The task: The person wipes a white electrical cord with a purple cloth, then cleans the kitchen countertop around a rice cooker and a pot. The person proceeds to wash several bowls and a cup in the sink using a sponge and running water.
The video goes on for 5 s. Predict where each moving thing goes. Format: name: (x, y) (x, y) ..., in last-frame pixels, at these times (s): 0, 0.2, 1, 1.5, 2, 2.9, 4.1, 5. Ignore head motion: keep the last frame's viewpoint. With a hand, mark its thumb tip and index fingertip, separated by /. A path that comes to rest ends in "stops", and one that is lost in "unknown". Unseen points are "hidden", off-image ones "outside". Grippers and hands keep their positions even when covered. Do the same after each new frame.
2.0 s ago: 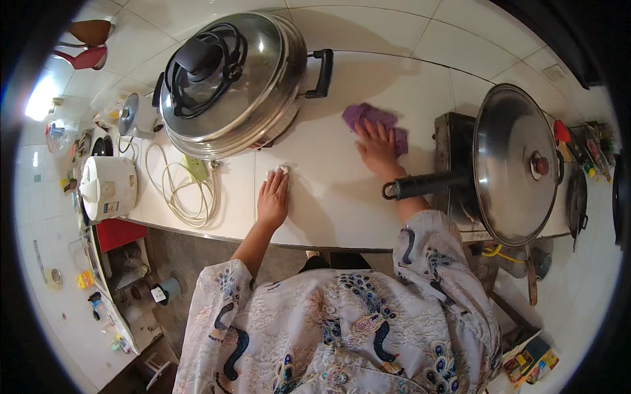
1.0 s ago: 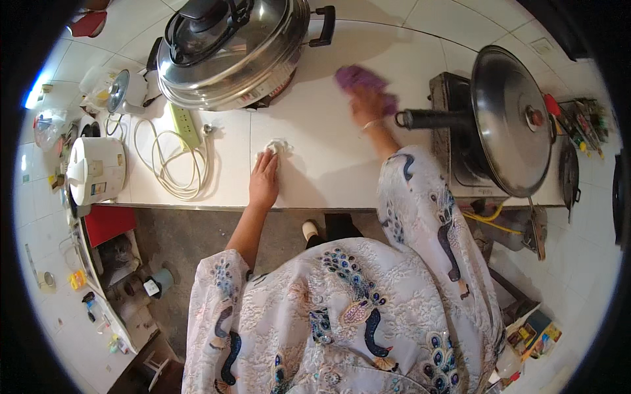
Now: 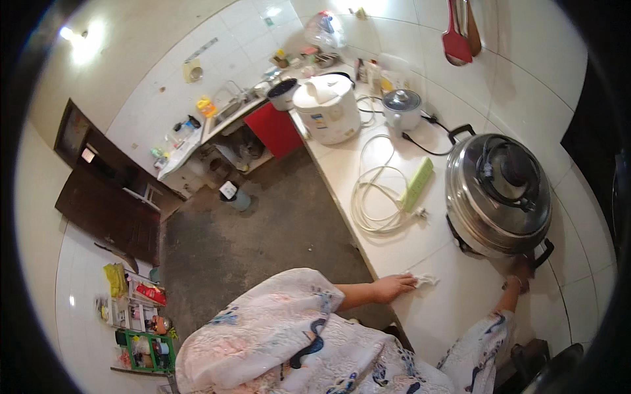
purple cloth: (512, 309) (527, 304) (489, 306) (420, 312) (510, 330) (435, 359) (426, 359) outside
crumpled white tissue: (425, 281) (419, 282) (398, 266) (398, 253) (421, 271) (422, 277) stops
left hand: (398, 292)/(413, 288) (393, 288)/(407, 284) (378, 272)/(388, 267) (382, 260)/(392, 255) (397, 283)/(413, 282) (418, 327)/(435, 313) (419, 339)/(426, 336) outside
right hand: (515, 270)/(520, 263) (518, 298)/(524, 292) (470, 304)/(485, 295) (396, 325)/(404, 312) (491, 328)/(506, 321) (449, 362)/(464, 355) (417, 378)/(425, 370) unknown

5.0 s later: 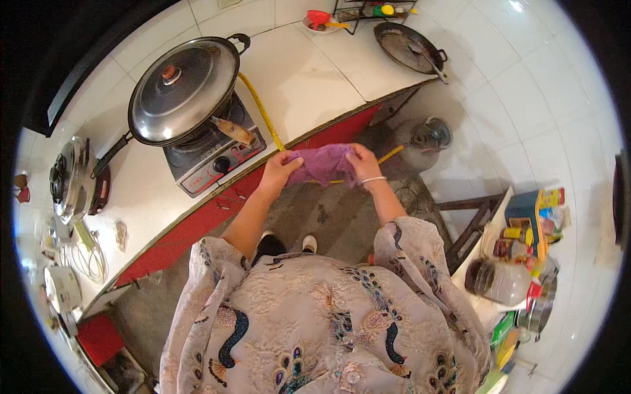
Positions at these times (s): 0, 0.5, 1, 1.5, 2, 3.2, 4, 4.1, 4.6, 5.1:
purple cloth: (321, 164) (310, 113) (283, 92) (331, 94) (320, 60) (305, 76) (330, 76) (315, 61) (279, 90) (310, 128)
left hand: (297, 158)/(299, 159) (310, 140)/(304, 123) (288, 112)/(272, 102) (336, 118)/(326, 105) (321, 70)/(313, 63) (310, 93)/(297, 84) (343, 94)/(329, 81) (330, 74)/(315, 63) (281, 111)/(268, 102) (307, 150)/(306, 141)
right hand: (347, 155)/(345, 149) (315, 130)/(306, 119) (289, 103)/(280, 92) (346, 108)/(335, 99) (328, 68)/(325, 59) (328, 80)/(318, 75) (342, 80)/(335, 76) (327, 70)/(321, 64) (295, 95)/(284, 91) (323, 132)/(317, 134)

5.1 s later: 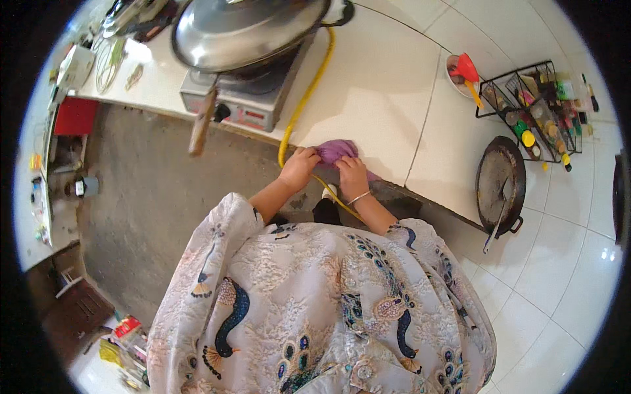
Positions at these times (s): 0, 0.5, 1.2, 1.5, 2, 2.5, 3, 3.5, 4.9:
purple cloth: (337, 153) (191, 166) (113, 132) (104, 124) (67, 146) (51, 147) (43, 154) (42, 162) (42, 170)
left hand: (311, 167)/(319, 159) (178, 167)/(182, 161) (110, 148)/(112, 143) (108, 129)/(110, 125) (73, 146)/(73, 144) (53, 151)/(53, 149) (44, 157)/(45, 155) (45, 166)/(46, 165) (36, 153)/(37, 154)
right hand: (342, 167)/(337, 162) (214, 145)/(207, 142) (126, 112)/(125, 111) (112, 114)/(112, 112) (70, 141)/(71, 140) (53, 138)/(53, 137) (46, 148)/(46, 148) (44, 154)/(44, 153) (47, 135)/(48, 136)

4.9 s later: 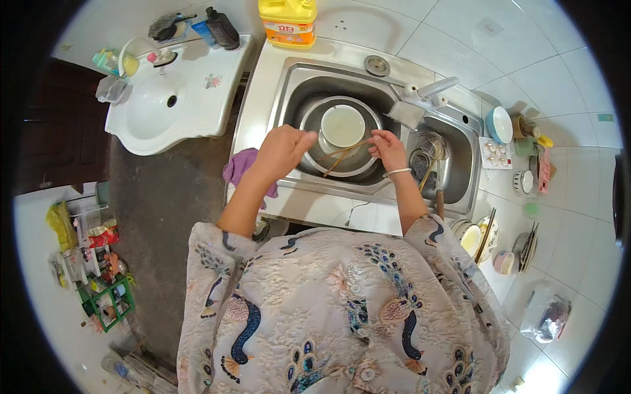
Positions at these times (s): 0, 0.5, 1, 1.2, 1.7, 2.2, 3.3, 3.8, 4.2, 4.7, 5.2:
white bowl with flower print: (342, 125) (342, 125) (342, 125) (342, 125) (342, 125) (350, 124) (365, 120) (358, 132) (369, 131) (367, 126) (358, 123)
gray dish sponge: (405, 113) (405, 113) (405, 113) (405, 113) (405, 113) (402, 117) (357, 129) (371, 145) (357, 138) (356, 132) (347, 131)
left hand: (316, 140)/(312, 136) (382, 332)/(455, 339) (319, 135)/(326, 116) (326, 139)/(329, 127) (323, 137)/(317, 134) (339, 141)/(339, 142) (350, 110)/(339, 107) (332, 123)/(343, 129) (341, 118)/(349, 123) (338, 115)/(348, 119) (329, 114)/(338, 116)
right hand: (376, 136)/(372, 133) (378, 135)/(377, 132) (402, 87)/(413, 91) (403, 91)/(412, 89) (402, 102)/(404, 93) (403, 129)/(408, 120) (360, 149)/(360, 146) (377, 149)/(382, 138) (469, 259)/(469, 264) (455, 249)/(445, 245) (451, 249)/(447, 244)

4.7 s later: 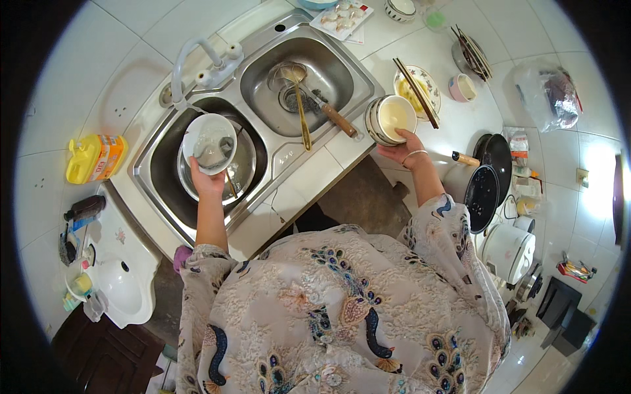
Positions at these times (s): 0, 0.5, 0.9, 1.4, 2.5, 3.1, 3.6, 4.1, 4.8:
white bowl with flower print: (210, 143) (203, 150) (189, 158) (159, 187) (176, 148) (194, 127) (190, 138) (197, 143) (196, 141)
gray dish sponge: (214, 153) (209, 160) (200, 165) (174, 190) (197, 151) (202, 144) (200, 158) (207, 164) (202, 165)
stack of patterned bowls: (391, 120) (388, 117) (383, 108) (236, 135) hidden hidden hidden hidden hidden
left hand: (192, 158)/(203, 148) (187, 166)/(196, 155) (180, 175)/(189, 162) (156, 204)/(163, 188) (179, 150)/(189, 140) (187, 141)/(196, 135) (184, 150)/(195, 141) (189, 151)/(204, 144) (194, 146)/(206, 140)
right hand: (397, 128)/(388, 131) (394, 131)/(389, 128) (397, 122)/(392, 120) (262, 136)/(258, 133) (221, 123)/(214, 115) (219, 145)/(213, 140) (218, 159)/(215, 156) (232, 156)/(227, 155) (224, 165)/(222, 161)

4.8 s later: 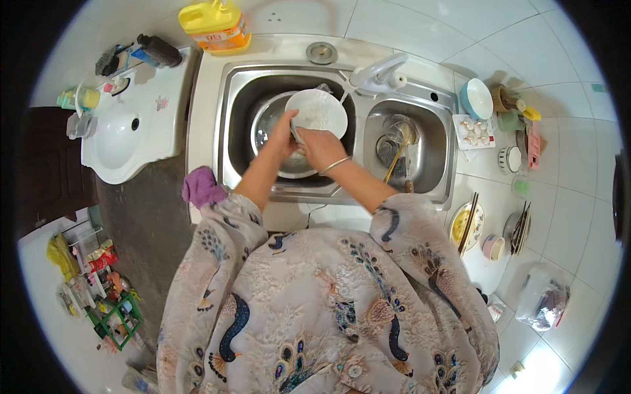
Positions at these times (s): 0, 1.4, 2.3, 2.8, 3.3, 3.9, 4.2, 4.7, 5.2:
white bowl with flower print: (317, 115) (318, 117) (308, 110) (334, 112) (340, 117) (314, 114) (310, 118) (311, 116) (325, 114)
gray dish sponge: (297, 132) (323, 90) (328, 96) (357, 144) (337, 118) (308, 84) (304, 104) (312, 91) (348, 91)
left hand: (296, 109)/(304, 113) (310, 106)/(315, 103) (285, 109)/(295, 104) (300, 105)/(314, 101) (320, 90)/(330, 92) (297, 106)/(305, 108) (289, 105)/(298, 103) (294, 109)/(303, 107) (294, 112)/(305, 110)
right hand: (305, 146)/(305, 142) (330, 107)/(331, 88) (328, 108)/(322, 94) (370, 113)/(353, 109) (369, 97)/(359, 100) (313, 94)/(308, 79) (304, 130)/(302, 109) (322, 109)/(314, 95) (349, 87)/(339, 84)

